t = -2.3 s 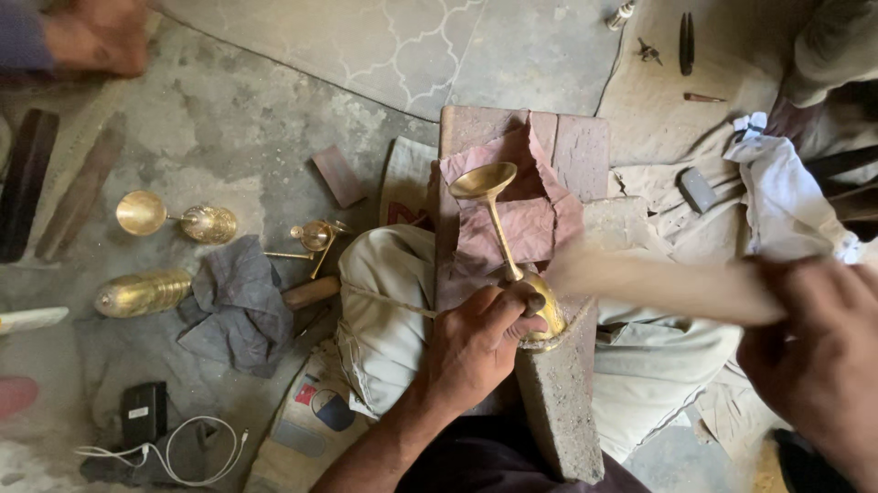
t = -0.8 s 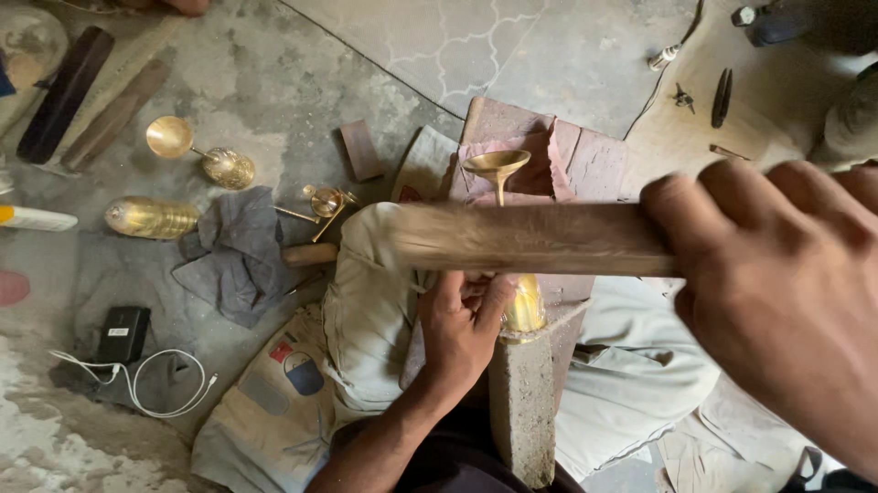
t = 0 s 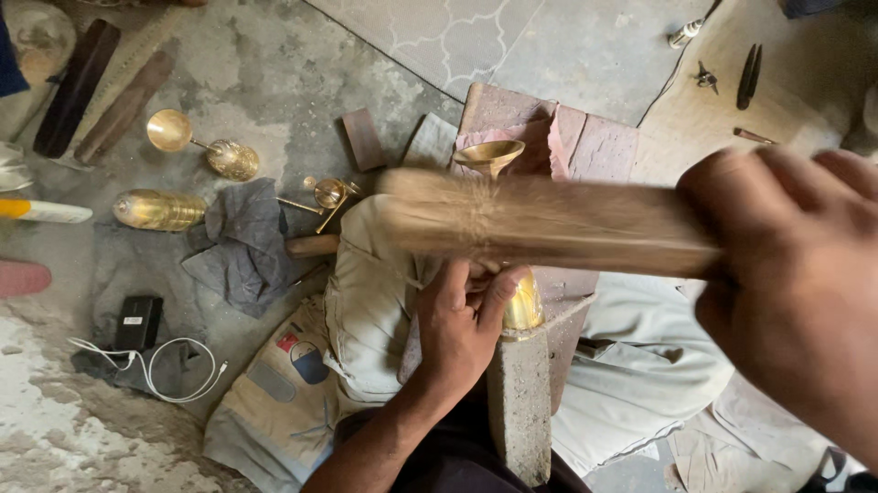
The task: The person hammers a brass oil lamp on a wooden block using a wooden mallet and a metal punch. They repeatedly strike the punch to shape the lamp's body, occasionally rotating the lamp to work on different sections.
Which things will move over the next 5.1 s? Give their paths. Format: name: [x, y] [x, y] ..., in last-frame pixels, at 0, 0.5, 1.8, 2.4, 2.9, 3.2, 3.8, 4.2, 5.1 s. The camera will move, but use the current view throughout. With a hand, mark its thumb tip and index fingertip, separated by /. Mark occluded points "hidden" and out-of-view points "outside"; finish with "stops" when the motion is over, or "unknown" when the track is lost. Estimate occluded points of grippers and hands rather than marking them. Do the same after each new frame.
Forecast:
wooden mallet stick: [576, 226] [604, 230] [612, 251] [599, 245] [678, 212] [787, 285] [784, 280] [693, 285] [708, 274]
metal punch: hidden hidden hidden hidden [551, 265] [468, 230] [569, 248] [571, 261] [551, 262]
left hand: [516, 280]/[499, 278] [524, 276]/[504, 276] [540, 284]/[521, 270] [553, 286]/[535, 263] [553, 293]/[544, 266] [504, 255]/[482, 248] [555, 275]/[566, 239] [554, 282]/[562, 255] [547, 290]/[534, 260]
right hand: [724, 249]/[693, 200] [717, 234]/[721, 188] [713, 268]/[709, 221] [702, 284]/[708, 242] [717, 282]/[725, 244] [714, 348]/[742, 321] [710, 364]/[724, 340] [733, 342]/[745, 289] [733, 330]/[753, 274]

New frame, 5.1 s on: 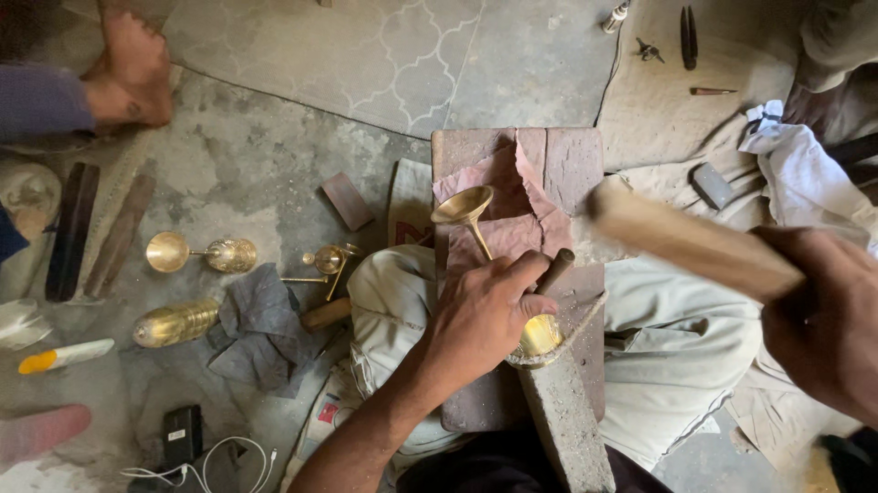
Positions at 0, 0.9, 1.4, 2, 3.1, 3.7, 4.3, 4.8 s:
wooden mallet stick: [707, 246] [772, 210] [694, 244] [726, 235] [673, 283] [657, 316] [743, 278] [642, 471]
metal punch: [551, 275] [543, 286] [542, 286] [527, 292] [520, 297] [435, 291] [368, 287] hidden
left hand: [555, 303]/[535, 277] [547, 312]/[535, 286] [540, 313]/[536, 283] [537, 313]/[531, 280] [538, 317]/[528, 293] [532, 322]/[517, 302] [390, 285]/[384, 292] [366, 206]/[329, 203]
right hand: [746, 296]/[749, 237] [770, 284]/[756, 233] [754, 288]/[747, 230] [790, 295]/[771, 249] [796, 311]/[751, 277] [754, 334]/[737, 286] [731, 375]/[753, 329] [634, 435]/[676, 402]

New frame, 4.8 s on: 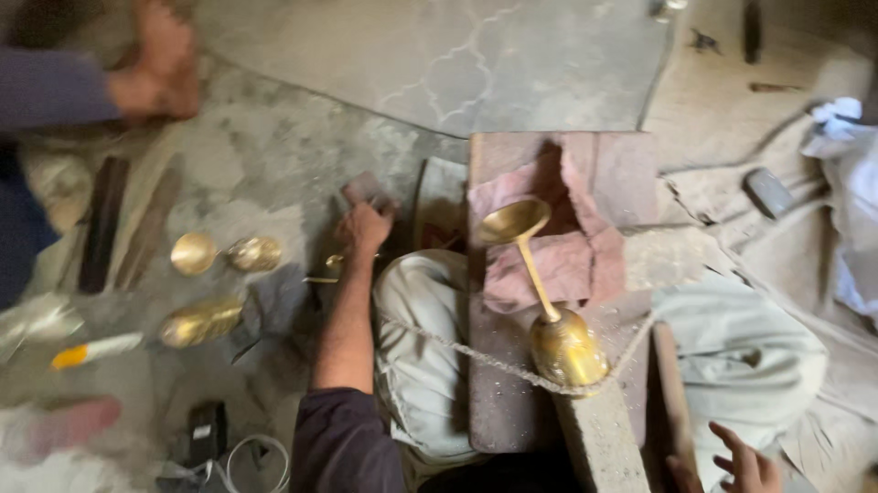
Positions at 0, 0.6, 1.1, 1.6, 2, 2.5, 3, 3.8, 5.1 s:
metal punch: hidden hidden [706, 436] [759, 433] [733, 436] [701, 447] [670, 457] [671, 450] hidden
brown rectangular sharpening stone: [365, 194] [408, 287] [566, 365] [766, 464] [697, 421] [702, 408] [699, 411] [710, 392] [677, 444]
left hand: [396, 205]/[358, 202] [401, 345]/[383, 268] [691, 434]/[698, 402] [745, 421]/[762, 401] [644, 356]/[641, 344] [631, 360]/[625, 334] [641, 377]/[641, 327] [645, 377]/[631, 343] [663, 368]/[668, 325]
right hand: [676, 458]/[723, 426] outside/[813, 468] [654, 442]/[702, 401] [754, 432]/[750, 385] [709, 437]/[699, 414] [649, 422]/[676, 398] [673, 471]/[680, 452] [679, 478]/[680, 448] [696, 439]/[689, 424]

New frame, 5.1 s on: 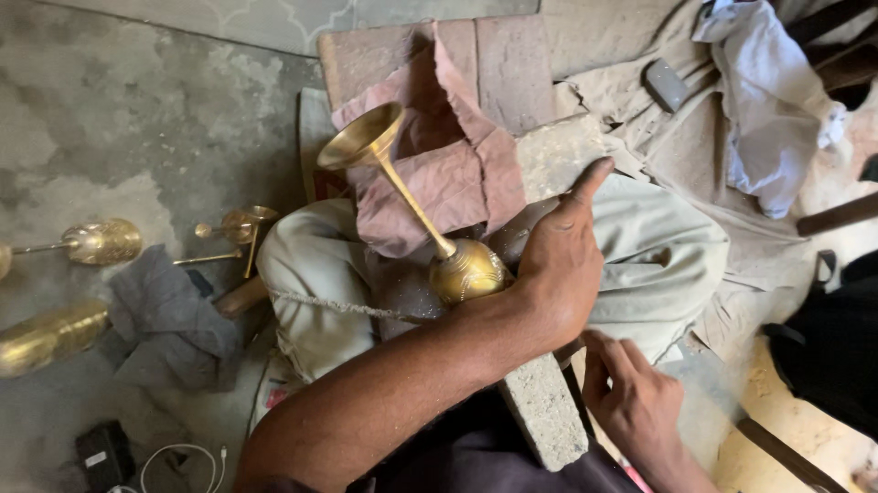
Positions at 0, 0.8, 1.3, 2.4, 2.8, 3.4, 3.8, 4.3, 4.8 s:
left hand: [555, 276]/[556, 231] [558, 279]/[565, 241] [554, 273]/[564, 234] [565, 280]/[576, 236] [573, 273]/[581, 235] [561, 283]/[575, 233] [568, 286]/[578, 240] [565, 285]/[591, 219] [554, 281]/[575, 242]
right hand: [594, 339]/[586, 327] [590, 336]/[588, 326] [600, 341]/[598, 333] [577, 339]/[588, 318] [590, 321]/[596, 301] [594, 379]/[597, 354] [599, 371]/[600, 357] [597, 350]/[599, 348] [594, 347]/[599, 342]

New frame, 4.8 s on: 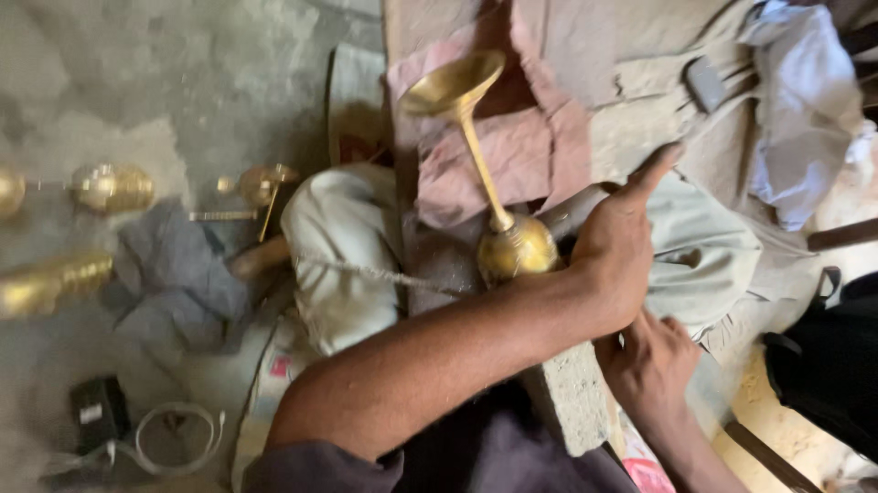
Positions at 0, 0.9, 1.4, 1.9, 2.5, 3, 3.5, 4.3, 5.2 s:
metal punch: hidden hidden hidden hidden hidden [614, 365] [626, 383] hidden hidden
left hand: [585, 270]/[608, 233] [604, 272]/[621, 227] [594, 278]/[619, 235] [604, 287]/[623, 227] [603, 267]/[633, 215] [610, 282]/[620, 237] [597, 284]/[617, 216] [602, 279]/[619, 217] [602, 274]/[608, 217]
right hand: [608, 341]/[616, 336] [617, 336]/[614, 324] [612, 336]/[621, 332] [619, 336]/[627, 335] [620, 330]/[624, 327] [612, 374]/[617, 344] [611, 383]/[620, 361] [615, 349]/[623, 344] [607, 335]/[613, 327]

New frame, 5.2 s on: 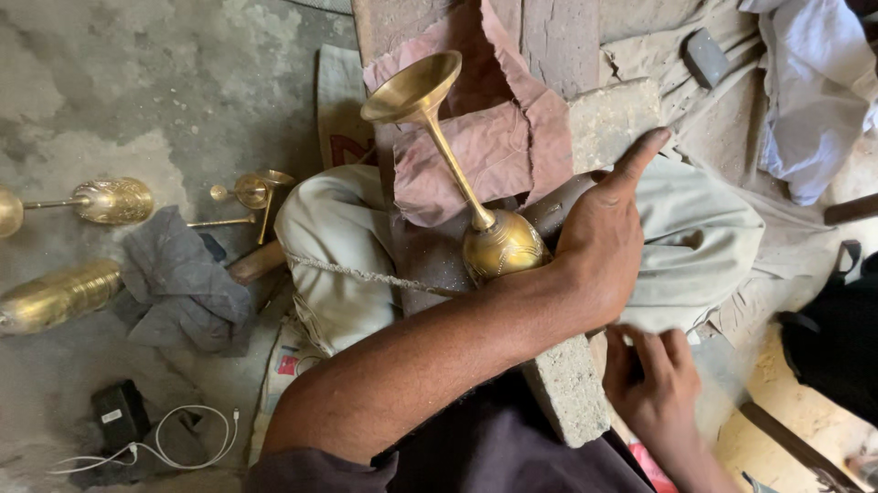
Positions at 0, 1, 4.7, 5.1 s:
brown rectangular sharpening stone: hidden hidden [111, 346] [163, 144]
left hand: [605, 260]/[609, 200] [597, 263]/[606, 210] [120, 325]/[55, 342] [195, 140]/[158, 146]
right hand: [614, 322]/[618, 314] [617, 322]/[625, 312] [685, 302]/[685, 293] [728, 348]/[727, 338]

